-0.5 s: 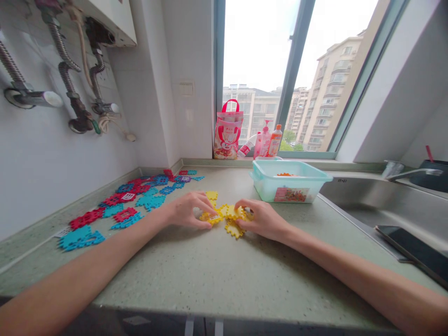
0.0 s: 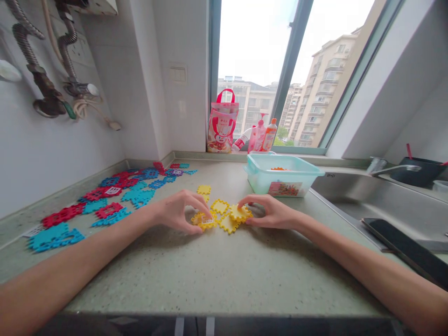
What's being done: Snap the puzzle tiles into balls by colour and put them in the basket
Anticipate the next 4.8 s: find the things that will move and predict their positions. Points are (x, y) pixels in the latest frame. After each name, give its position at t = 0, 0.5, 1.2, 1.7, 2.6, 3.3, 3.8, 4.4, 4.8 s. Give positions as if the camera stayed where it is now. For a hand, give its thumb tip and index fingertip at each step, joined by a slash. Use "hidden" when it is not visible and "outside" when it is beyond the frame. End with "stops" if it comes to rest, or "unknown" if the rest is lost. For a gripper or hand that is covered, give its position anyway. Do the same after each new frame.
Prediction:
bunch of yellow puzzle tiles: (239, 215) (240, 215) (242, 213) (247, 196) (235, 218) (244, 199) (236, 209) (235, 205) (240, 204)
small stack of yellow puzzle tiles: (204, 220) (204, 219) (199, 206) (203, 206) (220, 203) (226, 207) (222, 205) (221, 207) (216, 198)
left hand: (201, 231)/(212, 222) (200, 228)/(209, 220) (195, 214)/(202, 206) (197, 213)/(207, 207) (220, 215)/(224, 202) (233, 218)/(232, 196) (231, 219)/(231, 184) (232, 216)/(237, 200) (215, 205)/(215, 199)
right hand: (247, 222)/(238, 210) (244, 225)/(239, 211) (250, 220)/(243, 209) (247, 203)/(245, 193) (235, 230)/(231, 214) (241, 207)/(239, 196) (229, 222)/(226, 202) (233, 206)/(225, 198) (237, 205)/(229, 198)

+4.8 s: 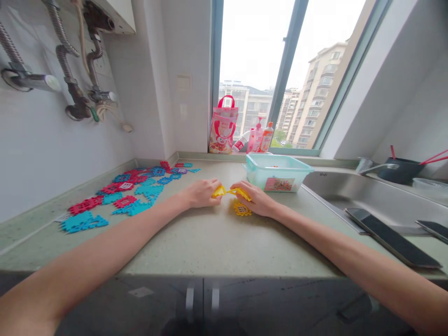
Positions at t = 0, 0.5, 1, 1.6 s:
bunch of yellow puzzle tiles: (241, 195) (239, 206) (237, 202) (268, 167)
small stack of yellow puzzle tiles: (219, 191) (209, 185) stops
left hand: (219, 197)/(219, 193) (216, 190)/(214, 180) (216, 189)/(215, 186) (215, 189)/(214, 187)
right hand: (238, 196)/(231, 191) (237, 213)/(227, 202) (233, 209)/(227, 200) (264, 172)/(260, 163)

